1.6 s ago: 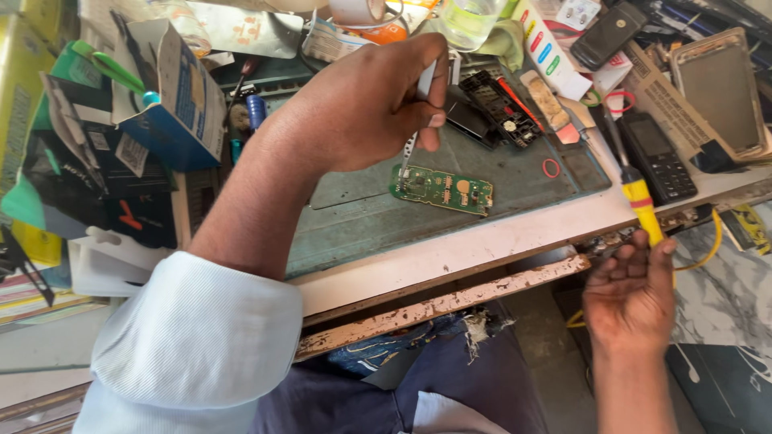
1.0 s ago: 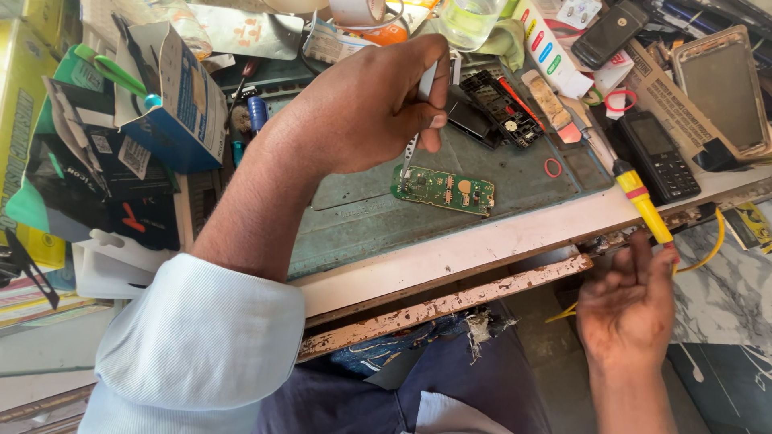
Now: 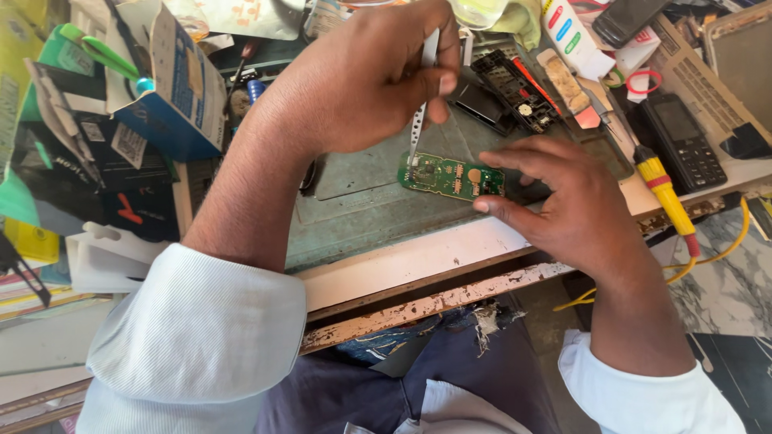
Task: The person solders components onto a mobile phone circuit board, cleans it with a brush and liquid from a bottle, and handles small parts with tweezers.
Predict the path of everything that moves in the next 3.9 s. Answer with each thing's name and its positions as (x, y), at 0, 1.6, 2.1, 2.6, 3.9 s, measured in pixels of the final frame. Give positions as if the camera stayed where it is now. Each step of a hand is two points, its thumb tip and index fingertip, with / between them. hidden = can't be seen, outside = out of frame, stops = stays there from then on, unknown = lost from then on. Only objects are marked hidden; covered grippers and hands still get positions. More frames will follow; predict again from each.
metal tweezers: (423, 96) (354, 163) stops
green phone circuit board: (451, 178) (435, 132) (433, 55) (398, 3) outside
clear pump bottle: (479, 11) (479, 11) (509, 30) (536, 48) (502, 51)
left hand: (448, 75)/(443, 65) (419, 127)/(413, 122) (419, 57)/(408, 53) outside outside
right hand: (475, 210)/(480, 154) (522, 44)/(543, 6) unknown

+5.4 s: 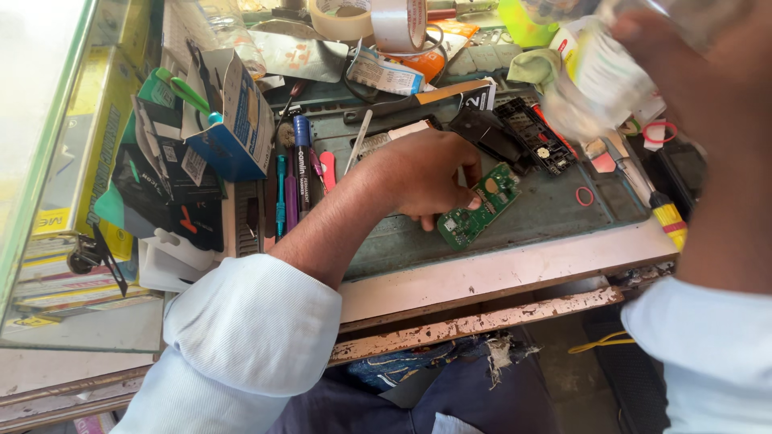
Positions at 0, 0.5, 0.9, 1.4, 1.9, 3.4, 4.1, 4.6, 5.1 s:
green phone circuit board: (479, 206) (479, 208) (479, 208) (479, 208) (479, 208) (479, 208) (479, 208) (449, 210) (441, 216)
clear pump bottle: (607, 70) (554, 48) (502, 26) stops
purple toothbrush: (291, 193) (291, 193) (291, 193) (291, 193) (291, 193) (447, 141) (548, 59) (530, 76) (516, 176)
left hand: (476, 205)/(467, 194) (472, 184)/(466, 177) (448, 155)/(435, 140) (468, 193)/(451, 179) (337, 124)/(342, 111) (419, 48)/(403, 53) (450, 192)/(525, 167) (452, 208)/(485, 176) (448, 208)/(447, 176)

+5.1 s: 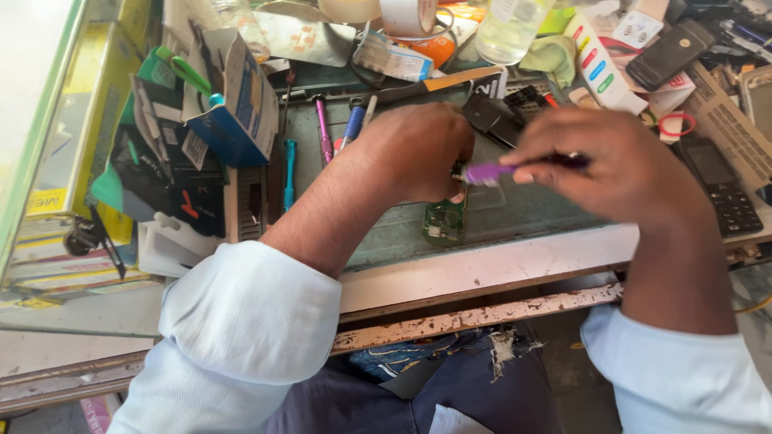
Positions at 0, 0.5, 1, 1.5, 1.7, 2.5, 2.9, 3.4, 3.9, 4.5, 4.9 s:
purple toothbrush: (526, 166) (506, 211) (512, 205) (511, 207) (506, 211) (509, 213) (503, 218) (503, 218) (501, 219) (513, 210) (515, 217)
left hand: (454, 199)/(454, 166) (453, 199)/(440, 153) (451, 198)/(443, 149) (450, 195)/(445, 152) (448, 197)/(442, 156) (448, 201)/(439, 159) stops
right hand: (522, 183)/(511, 159) (509, 217)/(489, 205) (511, 214)/(494, 201) (511, 216)/(495, 203) (506, 218)/(494, 203) (507, 222)/(495, 208) (512, 228)/(499, 213) (506, 229)/(497, 213) (508, 228)/(493, 217) (507, 224)/(495, 210) (504, 237)/(492, 223)

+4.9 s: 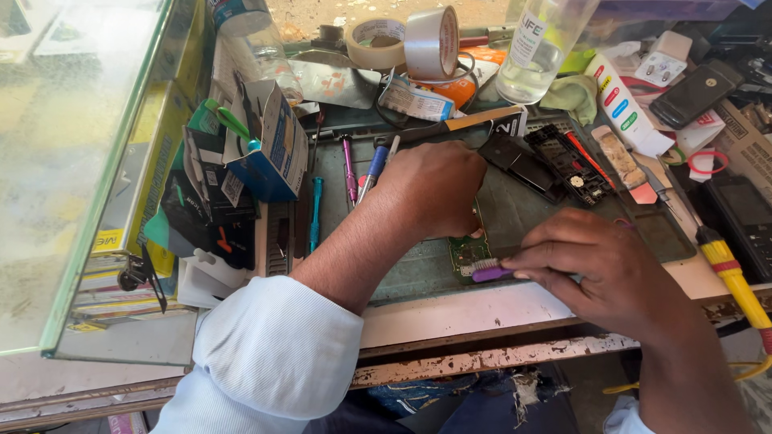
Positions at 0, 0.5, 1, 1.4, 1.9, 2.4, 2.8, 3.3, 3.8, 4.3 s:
purple toothbrush: (537, 256) (552, 253) (547, 254) (561, 241) (545, 243) (528, 241) (531, 232) (535, 214) (525, 223) (527, 219)
right hand: (526, 275)/(514, 260) (538, 274)/(524, 266) (543, 279)/(524, 271) (538, 255)/(514, 249) (520, 258)/(503, 250) (507, 259)/(494, 252) (518, 244)/(501, 240) (522, 237)/(507, 236) (518, 243)/(497, 243) (514, 244)/(496, 240)

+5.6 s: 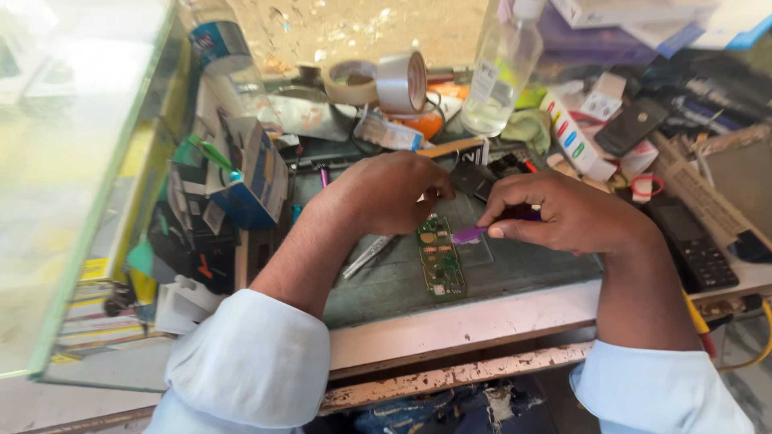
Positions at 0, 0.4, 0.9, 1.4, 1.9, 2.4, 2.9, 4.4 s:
green phone circuit board: (440, 258) (440, 258) (440, 258) (440, 258) (440, 258) (440, 258) (442, 257) (432, 199)
purple toothbrush: (513, 222) (490, 154) (456, 155) (445, 144) (498, 166) (484, 182) stops
left hand: (425, 200)/(443, 199) (407, 232)/(408, 217) (408, 191)/(390, 172) (395, 157)/(385, 159) (411, 205)/(399, 193) (409, 244)/(398, 221) (416, 278)/(402, 231) (436, 173)/(420, 180)
right hand: (504, 237)/(496, 229) (477, 165)/(476, 145) (443, 171)/(438, 156) (442, 160)/(431, 140) (478, 148)/(479, 129) (455, 174)/(465, 165) (443, 221)/(440, 209) (461, 172)/(457, 165)

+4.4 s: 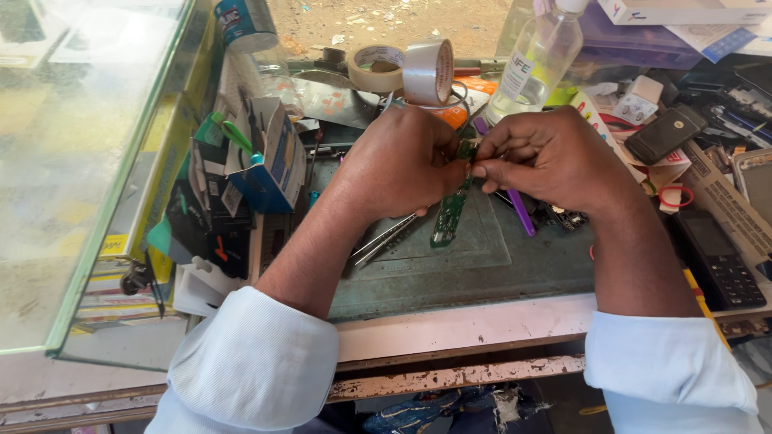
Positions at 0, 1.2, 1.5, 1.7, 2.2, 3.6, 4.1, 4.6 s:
green phone circuit board: (455, 195) (469, 140) (472, 135) (475, 130) (477, 126) (476, 116) (488, 135) (489, 145)
left hand: (461, 168)/(444, 174) (465, 131)/(450, 129) (466, 130)/(451, 127) (462, 129)/(452, 121) (464, 126)/(455, 119) (466, 123)/(469, 101) (470, 114)/(469, 87) (477, 119)/(474, 98)
right hand: (485, 169)/(481, 162) (481, 127)/(487, 109) (482, 123)/(488, 109) (483, 125)/(494, 113) (488, 127)/(499, 116) (483, 129)/(502, 125) (490, 120)/(505, 112) (506, 116)/(511, 111)

